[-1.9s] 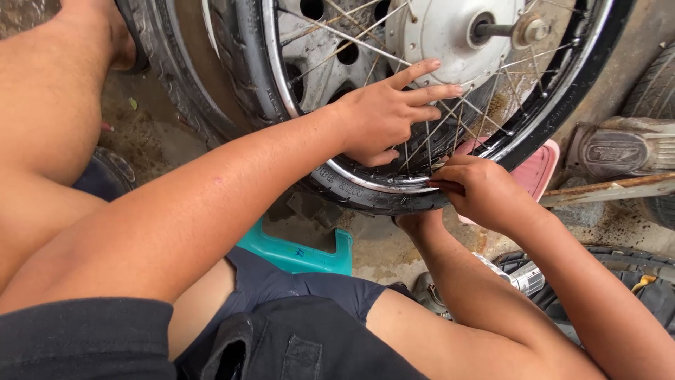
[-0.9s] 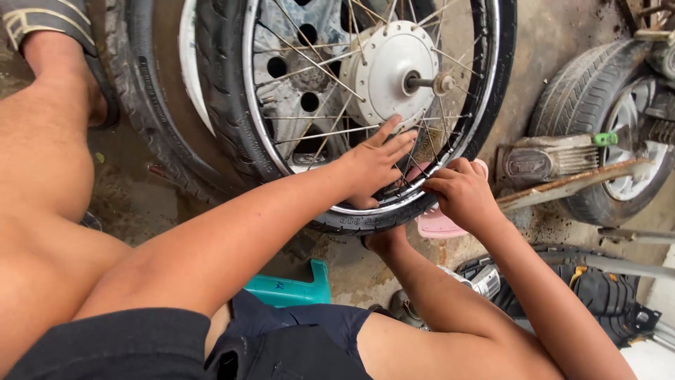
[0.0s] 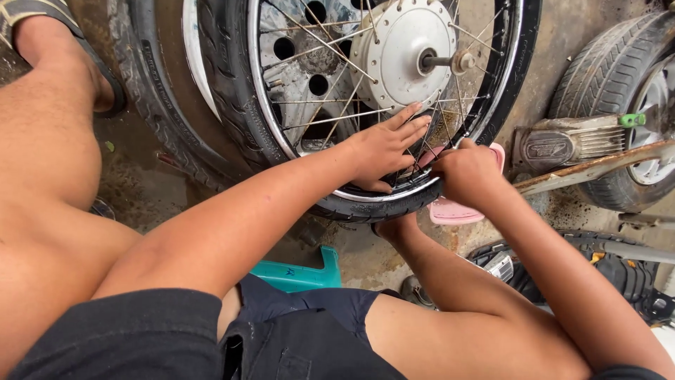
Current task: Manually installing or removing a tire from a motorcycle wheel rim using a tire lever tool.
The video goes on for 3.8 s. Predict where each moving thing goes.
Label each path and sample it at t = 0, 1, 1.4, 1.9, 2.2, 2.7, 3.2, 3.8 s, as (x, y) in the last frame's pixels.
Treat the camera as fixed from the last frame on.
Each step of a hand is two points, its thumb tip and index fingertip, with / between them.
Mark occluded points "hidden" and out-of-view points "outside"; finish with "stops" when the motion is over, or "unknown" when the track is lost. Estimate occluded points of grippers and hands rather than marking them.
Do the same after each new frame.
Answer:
small dark brown folded sandpaper piece: (435, 172) (428, 180) (431, 172) (434, 167) (429, 178) (419, 184) (425, 183) (421, 187)
right hand: (449, 180)/(438, 180) (439, 193)/(434, 191) (444, 181)/(432, 180) (449, 180)/(442, 179) (443, 186)/(437, 188) (433, 192)/(426, 191) (437, 190)/(429, 188) (432, 194)/(422, 195)

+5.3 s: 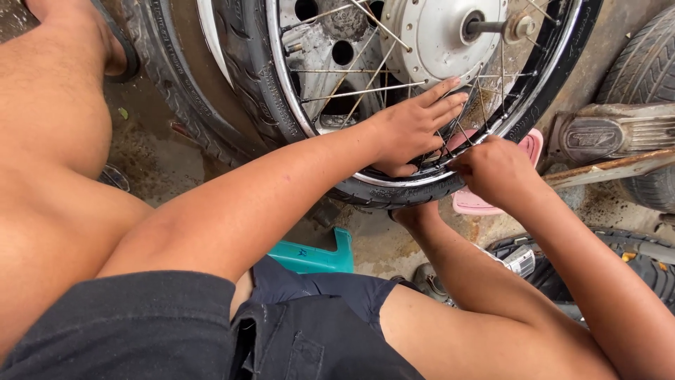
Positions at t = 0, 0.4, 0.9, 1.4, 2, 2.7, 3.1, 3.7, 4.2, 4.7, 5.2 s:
small dark brown folded sandpaper piece: (454, 166) (441, 173) (451, 160) (466, 156) (459, 165) (462, 161) (514, 145) (618, 178) (452, 167) (490, 168) (514, 175)
left hand: (409, 171)/(430, 137) (409, 171)/(428, 136) (410, 172)/(432, 137) (413, 170)/(434, 136) (409, 169)/(429, 135) (409, 170)/(423, 138) (407, 169)/(423, 138) (408, 157)/(419, 134) stops
right hand: (464, 176)/(462, 174) (450, 182)/(447, 184) (461, 178)/(449, 175) (459, 183)/(442, 168) (464, 175)/(454, 168) (469, 170)/(463, 162) (495, 155)/(487, 139) (608, 187)/(615, 167) (446, 167)/(447, 158) (479, 170)/(481, 157) (506, 191)/(489, 171)

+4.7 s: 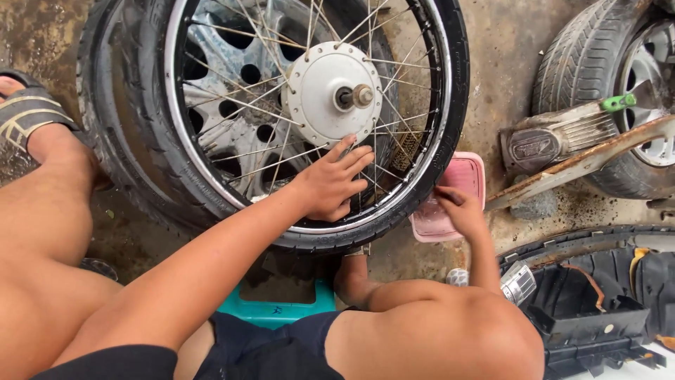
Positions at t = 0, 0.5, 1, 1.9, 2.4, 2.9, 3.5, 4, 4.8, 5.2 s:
small dark brown folded sandpaper piece: (445, 195) (432, 203) (424, 184) (389, 191) (394, 191) (399, 190) (398, 198) (394, 195) (405, 194) (399, 201)
left hand: (344, 202)/(351, 186) (349, 203)/(356, 185) (349, 205)/(360, 182) (350, 203)/(360, 180) (350, 207)/(361, 181) (353, 205)/(364, 179) (354, 206)/(368, 180) stops
right hand: (435, 200)/(435, 187) (429, 219)/(412, 204) (423, 192)/(418, 184) (398, 202)/(394, 203) (403, 203)/(399, 207) (411, 205)/(407, 204) (407, 213)/(400, 212) (404, 212)/(397, 209) (417, 209)/(404, 199) (409, 231)/(393, 205)

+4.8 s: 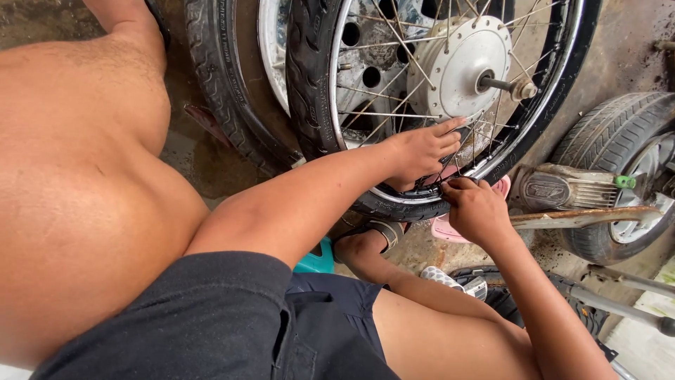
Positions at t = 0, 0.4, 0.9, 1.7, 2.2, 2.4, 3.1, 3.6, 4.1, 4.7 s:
small dark brown folded sandpaper piece: (448, 187) (443, 190) (447, 192) (442, 182) (439, 183) (437, 179) (443, 183) (444, 187) (447, 190) (463, 189)
right hand: (455, 204)/(443, 190) (442, 220)/(435, 192) (439, 205)/(438, 189) (451, 201)/(428, 179) (442, 202)/(424, 181) (437, 199)/(423, 178) (434, 202)/(427, 182) (427, 202)/(430, 181) (435, 203)/(433, 188) (457, 196)/(457, 194)

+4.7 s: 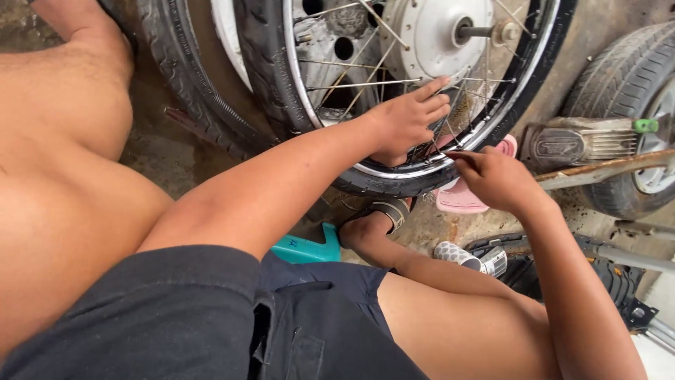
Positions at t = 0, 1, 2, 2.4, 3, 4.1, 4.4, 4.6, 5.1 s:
small dark brown folded sandpaper piece: (460, 156) (445, 158) (443, 156) (442, 161) (438, 158) (433, 169) (432, 164) (428, 160) (466, 167)
left hand: (403, 152)/(421, 129) (409, 163)/(426, 127) stops
right hand: (453, 164)/(456, 163) (432, 171)/(431, 154) (436, 167)/(433, 150) (437, 168)/(444, 174) (431, 171)/(439, 172) (421, 179)/(421, 159) (423, 175)/(421, 157) (425, 176)/(417, 157) (463, 175)/(457, 178)

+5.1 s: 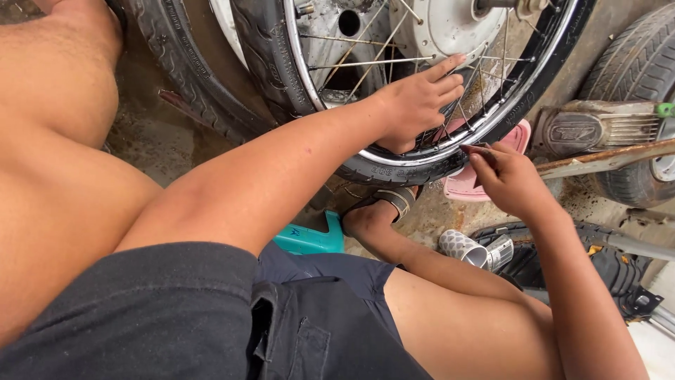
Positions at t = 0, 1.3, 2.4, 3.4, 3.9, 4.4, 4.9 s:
small dark brown folded sandpaper piece: (478, 150) (460, 145) (444, 152) (471, 141) (460, 155) (468, 154) (461, 159)
left hand: (416, 147)/(427, 114) (419, 151)/(434, 114) (423, 145)/(442, 111) (421, 152)/(438, 112) (421, 150)/(442, 110) (421, 149)/(436, 113) (421, 149)/(436, 113)
right hand: (474, 159)/(468, 162) (455, 150)/(455, 146) (443, 161)/(439, 150) (478, 144)/(467, 136) (454, 164)/(447, 151) (472, 166)/(456, 147) (464, 172)/(448, 149)

